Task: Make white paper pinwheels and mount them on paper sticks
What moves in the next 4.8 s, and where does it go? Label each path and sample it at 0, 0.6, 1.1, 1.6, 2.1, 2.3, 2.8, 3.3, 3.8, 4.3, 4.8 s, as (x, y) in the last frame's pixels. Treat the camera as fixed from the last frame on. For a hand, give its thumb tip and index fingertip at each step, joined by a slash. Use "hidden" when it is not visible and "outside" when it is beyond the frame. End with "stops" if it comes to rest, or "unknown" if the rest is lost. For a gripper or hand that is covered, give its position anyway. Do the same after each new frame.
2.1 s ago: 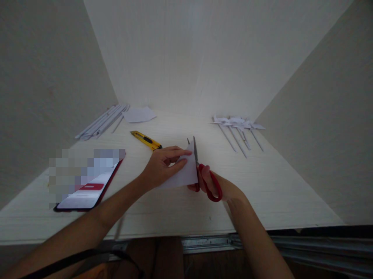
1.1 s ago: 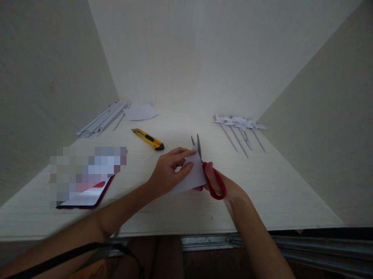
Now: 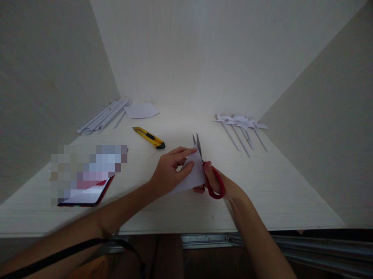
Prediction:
red-handled scissors: (204, 166) (203, 167) (203, 166) (207, 162) (214, 157) (216, 162) (222, 186) stops
white paper square: (192, 174) (192, 175) (192, 175) (193, 172) (183, 153) (173, 180) (164, 195) (168, 200) (165, 201) (159, 197) (153, 179)
left hand: (193, 162)/(198, 150) (192, 162)/(198, 150) (192, 162)/(197, 150) (192, 160)/(198, 149) (185, 163)/(189, 147) (174, 184)/(182, 164) (157, 210)/(164, 190) (158, 223)/(166, 201) (151, 226)/(164, 213) (153, 206)/(154, 212) (145, 187)/(150, 184)
right hand: (203, 163)/(201, 184) (202, 163)/(200, 191) (201, 164)/(198, 192) (205, 157)/(200, 185) (212, 161)/(214, 160) (214, 164)/(215, 163) (199, 177)/(198, 171) (177, 190)/(180, 180) (182, 197)/(173, 191) (166, 202)/(166, 200) (179, 179)/(174, 169)

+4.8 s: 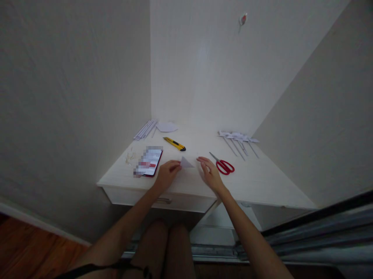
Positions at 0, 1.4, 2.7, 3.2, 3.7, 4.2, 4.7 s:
white paper square: (185, 164) (197, 145) (204, 151) stops
left hand: (181, 168)/(183, 167) (194, 148)/(195, 148) (201, 153)/(201, 153) stops
right hand: (200, 164)/(196, 160) (200, 149)/(199, 147) (204, 144)/(205, 146) (204, 145)/(207, 143) (204, 146)/(205, 144) (204, 146)/(206, 145) (206, 146)/(206, 146)

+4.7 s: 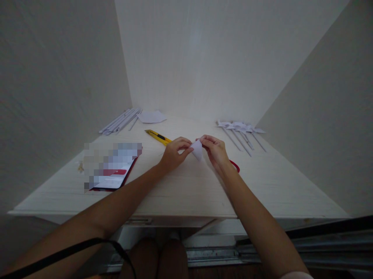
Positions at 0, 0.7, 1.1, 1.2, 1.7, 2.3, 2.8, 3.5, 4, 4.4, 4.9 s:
left hand: (194, 149)/(193, 150) (192, 145)/(192, 142) (190, 141)/(191, 140) (189, 141)/(191, 143) (195, 154)/(197, 152) (192, 147)/(193, 143) (193, 146)/(193, 143) (192, 147)/(192, 143) (193, 148)/(192, 144) (192, 147)/(191, 146) (189, 140)/(193, 144)

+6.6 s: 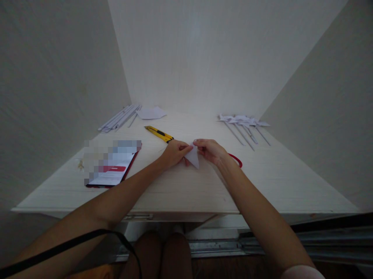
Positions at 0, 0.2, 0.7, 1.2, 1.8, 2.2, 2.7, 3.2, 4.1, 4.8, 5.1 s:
left hand: (194, 147)/(194, 155) (194, 149)/(192, 158) (190, 153)/(188, 147) (195, 169)/(197, 157) (198, 194)/(210, 180) (196, 150)/(202, 144) (200, 164)/(199, 150) (194, 175)/(193, 161) (193, 166)/(192, 163) (206, 182)/(204, 167) (204, 181)/(204, 169)
right hand: (193, 143)/(196, 143) (194, 142)/(195, 144) (197, 146)/(197, 149) (197, 146)/(197, 149) (197, 146)/(197, 148) (198, 146)/(197, 147) (198, 146)/(197, 148) (197, 146)/(196, 147) (214, 174)/(203, 169) (200, 157)/(186, 152) (199, 152)/(189, 146)

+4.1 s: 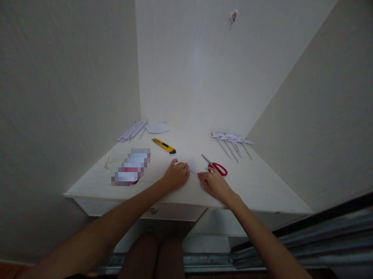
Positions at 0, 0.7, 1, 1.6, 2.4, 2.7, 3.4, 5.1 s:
white paper square: (192, 166) (191, 168) (191, 165) (191, 158) (190, 159) (190, 157) (188, 155) (190, 150)
left hand: (190, 171)/(189, 169) (199, 183)/(199, 172) (198, 182)/(198, 174) (191, 161)/(191, 157) (190, 162)/(191, 156) (190, 160)/(188, 156) (188, 153)/(188, 149) (188, 153)/(189, 144)
right hand: (206, 177)/(197, 174) (195, 165)/(185, 160) (195, 161)/(187, 156) (196, 155)/(193, 156) (196, 152)/(193, 156) (193, 154)/(191, 154) (193, 156)/(193, 155) (198, 152)/(198, 146)

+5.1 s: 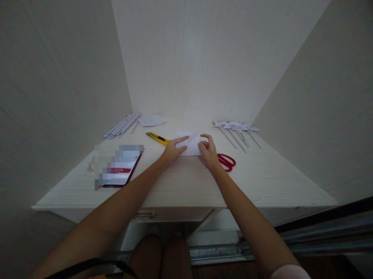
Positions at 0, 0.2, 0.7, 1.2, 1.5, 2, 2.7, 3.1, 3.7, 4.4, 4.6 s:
red-handled scissors: (223, 160) (223, 160) (223, 160) (218, 159) (219, 147) (221, 129) (220, 133) (222, 132) (214, 137) (194, 149) (195, 149)
white paper square: (189, 143) (188, 144) (190, 144) (192, 142) (195, 128) (192, 138) (194, 136) (194, 137) (192, 134) (180, 122) (180, 123)
left hand: (187, 146)/(188, 136) (188, 148)/(189, 136) (189, 151)/(188, 135) (189, 151)/(190, 133) (188, 140)/(196, 121) (184, 144)/(197, 130) (190, 136)/(194, 117) (188, 137)/(192, 121) (187, 140)/(190, 126) (177, 130)/(175, 115) (177, 130)/(175, 116)

